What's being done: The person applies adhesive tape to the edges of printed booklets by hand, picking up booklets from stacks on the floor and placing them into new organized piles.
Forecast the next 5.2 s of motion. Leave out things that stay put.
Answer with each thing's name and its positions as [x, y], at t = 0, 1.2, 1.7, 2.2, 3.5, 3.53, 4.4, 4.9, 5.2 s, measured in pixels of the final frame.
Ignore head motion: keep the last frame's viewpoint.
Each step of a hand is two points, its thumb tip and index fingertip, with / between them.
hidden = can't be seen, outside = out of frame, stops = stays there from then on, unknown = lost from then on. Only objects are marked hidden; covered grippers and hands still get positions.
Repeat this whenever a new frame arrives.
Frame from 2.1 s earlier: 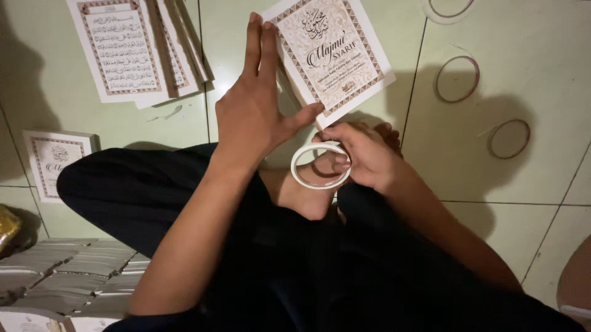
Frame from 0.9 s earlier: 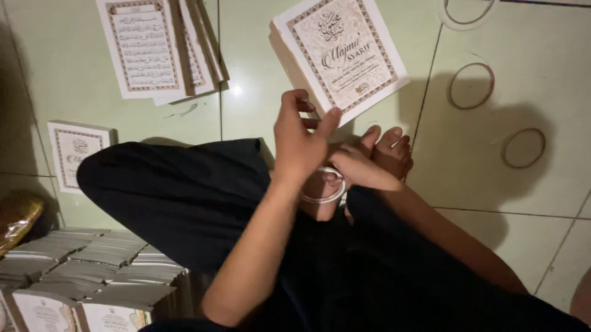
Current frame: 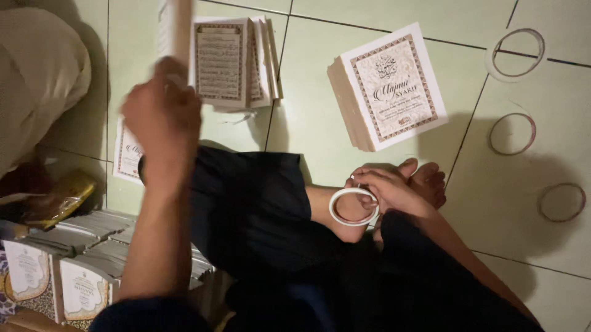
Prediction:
white tape roll: [353, 207] hidden [377, 184] [383, 184] [373, 178] [374, 177] [372, 170] [373, 171] [369, 165]
white Majmu' Syarif booklet: [175, 32] [211, 62] stops
left hand: [186, 97]/[187, 82] [368, 177]/[371, 176] [374, 168]/[375, 172] [359, 63]/[357, 68] [343, 61]/[348, 64] [343, 61]/[349, 63] [347, 55]/[350, 60] [345, 55]/[348, 55] [345, 56]/[348, 54]
right hand: [353, 183]/[354, 185] [373, 186]/[367, 171] [380, 189]/[377, 158] [382, 168]/[378, 168] [375, 157]/[370, 158] stops

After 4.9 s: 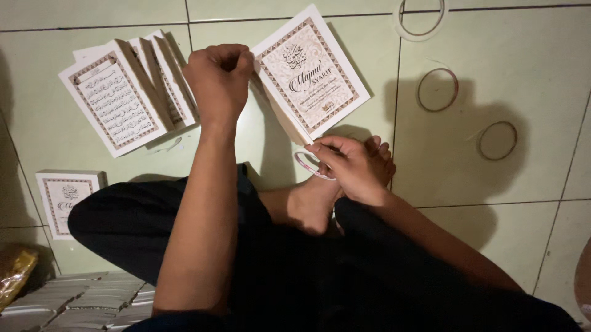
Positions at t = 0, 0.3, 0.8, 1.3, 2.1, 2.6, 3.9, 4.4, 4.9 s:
white tape roll: [315, 166] [310, 161] [308, 159] [317, 166] [299, 195] [300, 198] [307, 184] [306, 178] [298, 195]
white Majmu' Syarif booklet: [310, 72] [310, 72] [310, 72] [310, 72] [314, 72] [310, 75] [17, 116] [89, 105] [86, 116]
left hand: [247, 60]/[252, 59] [249, 60]/[251, 58] [248, 59]/[252, 58] [249, 61]/[253, 61] [249, 63]/[247, 58] [292, 95]/[253, 81] [61, 119]/[26, 65] [161, 119]/[124, 83] [147, 102]/[96, 80]
right hand: [312, 152]/[310, 154] [312, 152]/[309, 155] [311, 153]/[308, 154] [309, 154]/[301, 156] [289, 172]/[290, 179] [296, 175]/[298, 169] [313, 160]/[305, 169] [316, 164]/[308, 169] [305, 171]/[300, 173]

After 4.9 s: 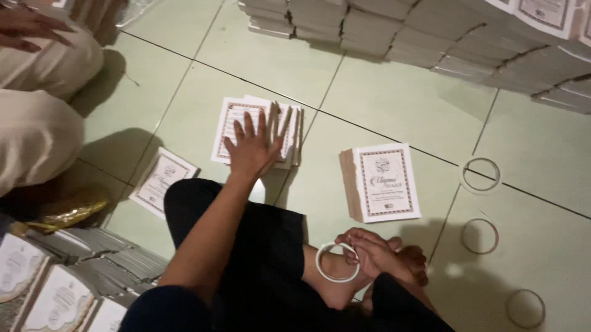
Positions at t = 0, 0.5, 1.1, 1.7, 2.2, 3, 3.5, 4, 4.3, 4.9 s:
white tape roll: [337, 262] [442, 228] [425, 215] [448, 223] [483, 214] [398, 228] [401, 233] [389, 240] [389, 234] [394, 245]
white Majmu' Syarif booklet: [387, 183] [387, 183] [381, 184] [406, 192] [404, 182] stops
stack of booklets with title covers: [380, 184] [380, 184] [373, 185] [398, 192] [399, 184] stops
left hand: [283, 143]/[262, 117] [362, 181]/[339, 182] [383, 196]/[354, 185] [412, 202]/[364, 194] [373, 201]/[347, 196] [404, 240]/[404, 216] [396, 232]/[397, 211] [380, 209]/[382, 200] [383, 210]/[384, 204] [375, 176]/[381, 176]
right hand: [353, 245]/[347, 245] [451, 204]/[445, 204] [401, 187]/[401, 197] [421, 192]/[421, 199] [472, 198]/[470, 197] [397, 237]/[390, 223] [400, 243]/[398, 227] [394, 229]/[391, 227] [392, 223]/[390, 220] [402, 238]/[399, 235]

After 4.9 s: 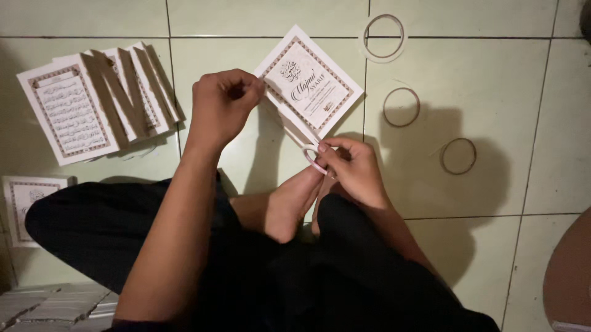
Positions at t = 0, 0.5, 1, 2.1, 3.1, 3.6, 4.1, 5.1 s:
white tape roll: [319, 160] [336, 158] [332, 169] [328, 169] [336, 172] [326, 177] [320, 192] [333, 180]
white Majmu' Syarif booklet: [307, 82] [307, 82] [307, 82] [307, 82] [311, 80] [310, 80] [313, 81] outside
left hand: [260, 92]/[266, 89] [249, 86]/[251, 93] [248, 85]/[251, 88] [249, 85]/[255, 85] [307, 122]/[281, 121] [314, 136]/[289, 128] [327, 129]/[301, 120] outside
right hand: [322, 150]/[321, 146] [330, 149]/[329, 145] [324, 151]/[324, 151] [324, 148]/[322, 150] [324, 145]/[323, 149] [325, 148]/[324, 154] [319, 165]/[319, 166] [333, 152]/[326, 157]

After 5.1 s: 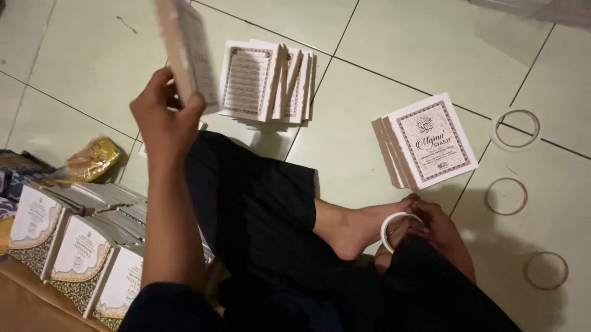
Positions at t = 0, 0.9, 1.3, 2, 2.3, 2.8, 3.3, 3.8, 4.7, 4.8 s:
white tape roll: [404, 231] [429, 227] [498, 219] [468, 191] [527, 162] [387, 63] [347, 112] [353, 79] [348, 89] [360, 95]
white Majmu' Syarif booklet: [189, 53] [240, 84] [251, 78] [262, 93] [269, 94] [270, 92] [276, 90] [297, 79] [289, 77] [294, 76]
stack of booklets with Arabic text pages: [270, 83] [270, 83] [277, 82] [287, 91] [291, 92] [289, 91] [292, 88] [305, 80] stops
left hand: [202, 104]/[190, 87] [214, 71]/[204, 79] [246, 92]/[246, 90] [250, 104]/[258, 105] [258, 88]/[268, 96] [229, 74]/[263, 85] [251, 65]/[265, 83] [265, 36]/[278, 58] [250, 37]/[278, 53] [247, 49]/[275, 62]
right hand: [416, 207]/[406, 210] [458, 223]/[452, 217] [506, 206]/[501, 204] [456, 162]/[461, 162] [506, 151]/[514, 150] [353, 68]/[387, 70] [324, 79]/[334, 92] [346, 54]/[351, 58] [334, 64]/[344, 63] [334, 66]/[349, 73]

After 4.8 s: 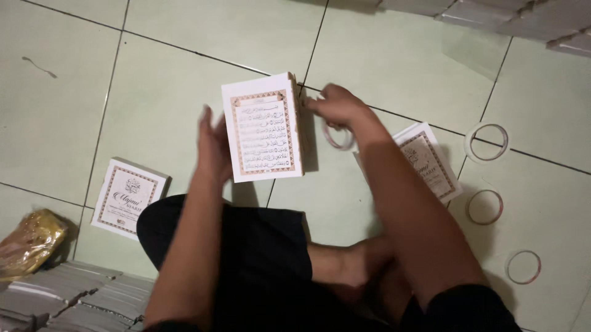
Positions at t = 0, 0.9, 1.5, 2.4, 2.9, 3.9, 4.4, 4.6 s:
white tape roll: [338, 132] [351, 129] [505, 221] [455, 216] [457, 216] [455, 212] [449, 219] [450, 219]
stack of booklets with title covers: [419, 166] [419, 166] [415, 170] [403, 171] [406, 167] [409, 161] [405, 166] [406, 165]
left hand: [208, 109]/[240, 109] [203, 137]/[219, 135] [407, 214]/[386, 205] [403, 188]/[362, 180] [418, 192]/[365, 179] [413, 191]/[365, 179] stops
right hand: [307, 106]/[322, 107] [348, 139]/[344, 132] [491, 220]/[489, 213] [433, 184]/[433, 182] [438, 189]/[442, 190] stops

